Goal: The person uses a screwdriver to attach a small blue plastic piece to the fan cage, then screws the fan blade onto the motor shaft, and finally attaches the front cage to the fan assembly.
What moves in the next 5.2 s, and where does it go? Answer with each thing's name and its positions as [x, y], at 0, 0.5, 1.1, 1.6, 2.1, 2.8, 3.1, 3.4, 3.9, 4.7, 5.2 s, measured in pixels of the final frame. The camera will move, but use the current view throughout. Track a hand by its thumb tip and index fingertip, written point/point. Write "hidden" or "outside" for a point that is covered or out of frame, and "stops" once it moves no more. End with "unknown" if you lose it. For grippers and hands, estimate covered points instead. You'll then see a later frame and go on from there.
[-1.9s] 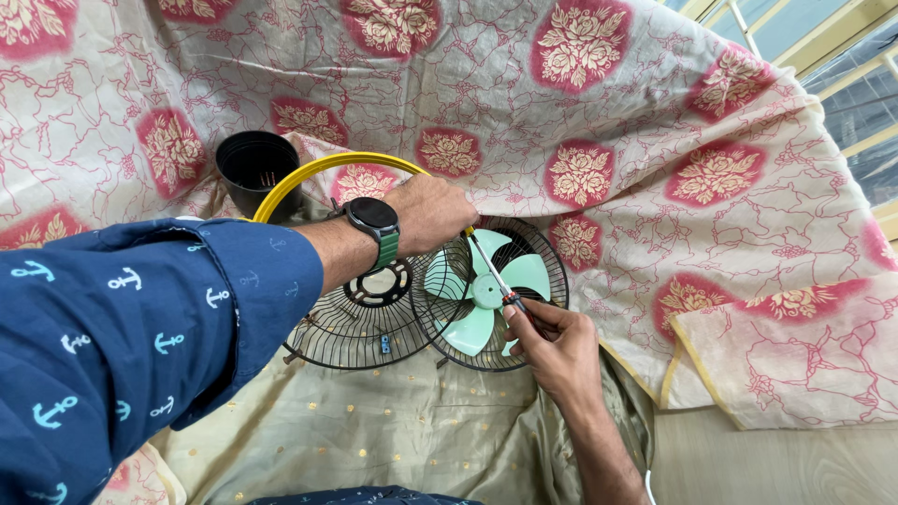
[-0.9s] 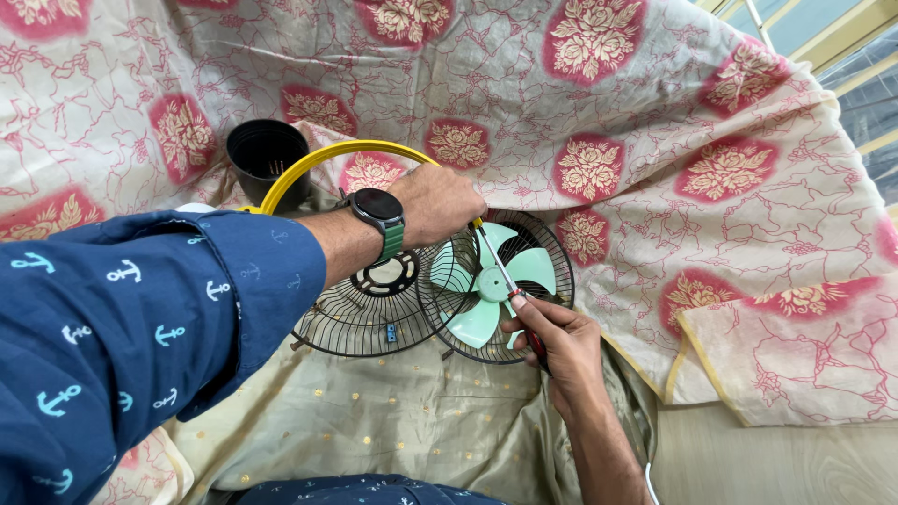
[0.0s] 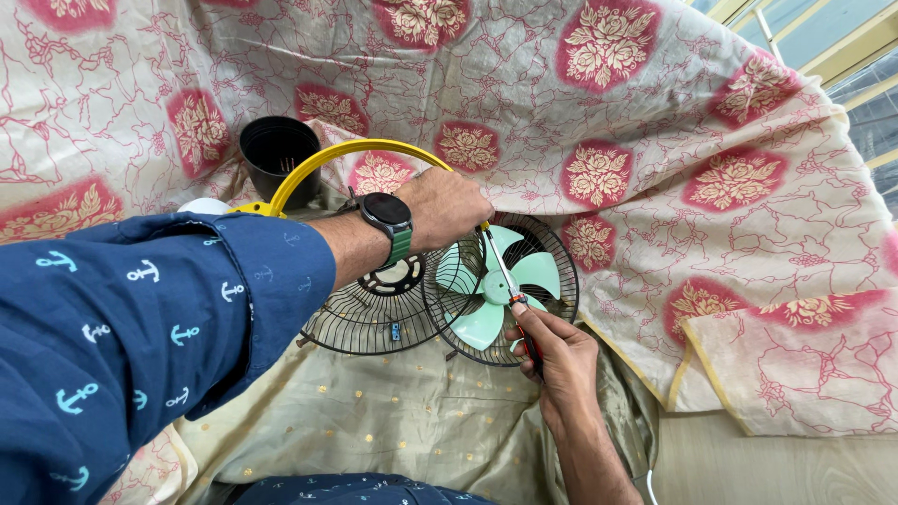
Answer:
right hand: [522, 311]/[517, 311] [539, 309]/[505, 311] [541, 295]/[510, 311] [537, 297]/[522, 304] [538, 300]/[508, 321] [545, 293]/[509, 310] [535, 298]/[517, 304] [525, 307]/[525, 293] [537, 299]/[528, 288] [527, 305]/[534, 283] [527, 306]/[535, 280]

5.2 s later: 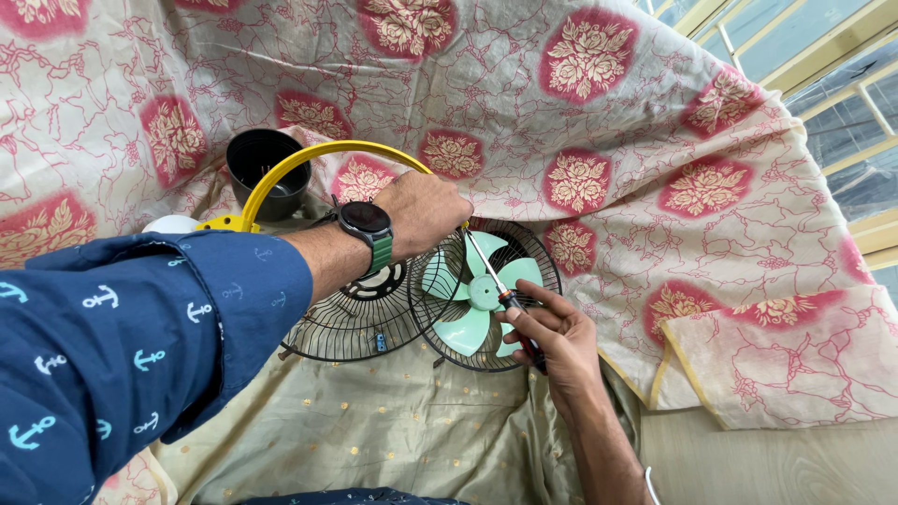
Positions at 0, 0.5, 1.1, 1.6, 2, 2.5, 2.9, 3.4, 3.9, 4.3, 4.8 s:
fan body with yellow frame and black wire cage: [362, 272] [361, 272] [359, 272] [361, 274] [364, 273] [363, 273] [363, 273] [360, 270] [357, 267] [353, 257] [354, 266]
left hand: [445, 220]/[442, 218] [446, 219]/[443, 217] [463, 238]/[442, 223] [456, 232]/[442, 221] [457, 232]/[447, 223] [458, 226]/[448, 223] [458, 225]/[448, 224] [454, 221]/[447, 220] [452, 220]/[447, 221] [454, 214]/[448, 214] [459, 216]/[451, 214]
right hand: [514, 313]/[521, 287] [528, 302]/[506, 306] [510, 313]/[514, 296] [522, 309]/[513, 292] [519, 311]/[517, 291] [526, 314]/[517, 294] [530, 311]/[522, 290] [529, 307]/[520, 286] [521, 315]/[527, 289] [531, 305]/[515, 287] [523, 310]/[525, 290]

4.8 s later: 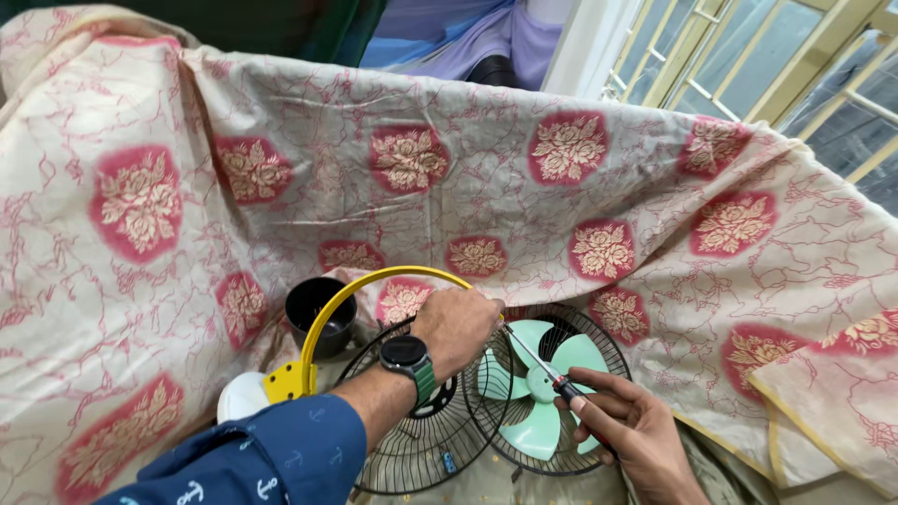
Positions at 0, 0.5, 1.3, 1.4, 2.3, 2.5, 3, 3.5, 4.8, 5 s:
left hand: [491, 321]/[484, 320] [490, 323]/[482, 320] [497, 329]/[481, 319] [499, 332]/[483, 322] [498, 339]/[478, 328] [496, 337]/[478, 327] [496, 336]/[481, 325] [490, 336]/[482, 325] stops
right hand: [576, 401]/[573, 378] [591, 388]/[574, 381] [588, 386]/[582, 372] [590, 386]/[581, 370] [583, 395]/[568, 379] [571, 409]/[571, 376] [575, 399]/[565, 380] [566, 405]/[560, 378] [558, 408]/[559, 377] [552, 413]/[560, 378]

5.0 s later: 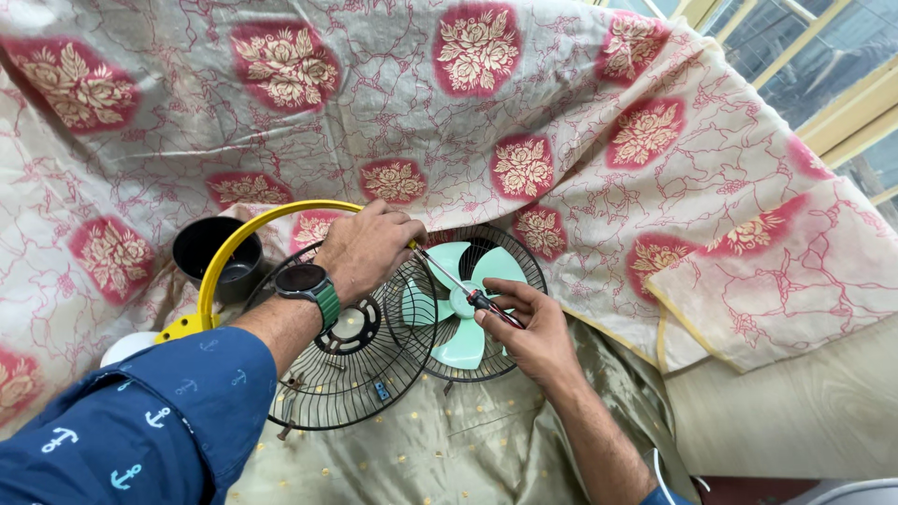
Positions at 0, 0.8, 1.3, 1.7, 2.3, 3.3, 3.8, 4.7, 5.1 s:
right hand: [480, 317]/[487, 285] [481, 319]/[485, 285] [488, 327]/[489, 292] [491, 308]/[481, 301] [482, 333]/[479, 295] [478, 319]/[471, 301] [473, 325]/[470, 302] [474, 330]/[464, 310] [476, 317]/[467, 316]

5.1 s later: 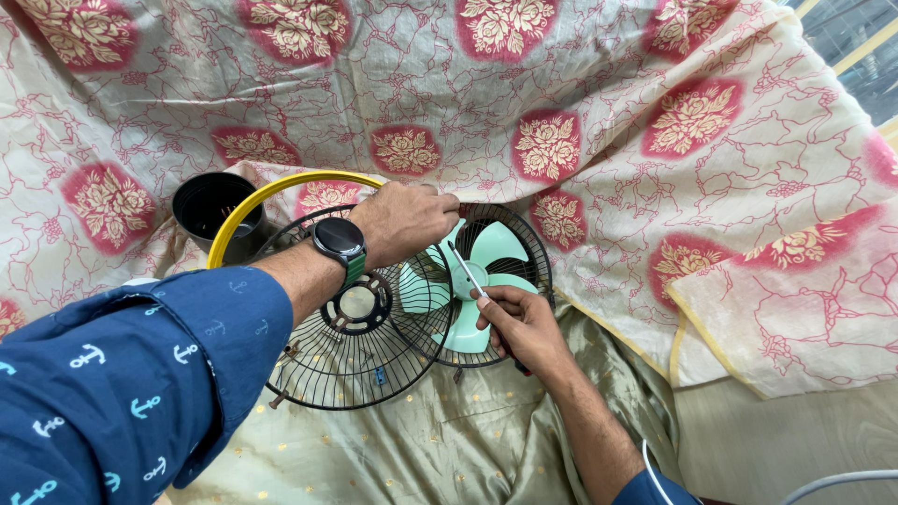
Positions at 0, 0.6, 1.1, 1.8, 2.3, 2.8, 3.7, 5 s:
red and black screwdriver: [483, 297] [484, 298] [487, 292] [477, 251] [472, 243] [473, 238] [464, 236] [433, 355]
fan body with yellow frame and black wire cage: [342, 295] [345, 295] [345, 296] [347, 295] [349, 297] [352, 297] [349, 297] [356, 309]
left hand: [434, 230]/[441, 221] [438, 241]/[445, 231] [434, 241]/[444, 232] [430, 232]/[438, 216] [428, 233]/[436, 217] [423, 240]/[436, 225] [340, 215]/[337, 208] [345, 256]/[344, 227]
right hand: [481, 300]/[473, 297] [481, 301]/[471, 299] [474, 287]/[474, 295] [452, 241]/[447, 247] [449, 233]/[449, 240] [443, 239]/[448, 241] [444, 237]/[442, 241] [417, 378]/[417, 372]

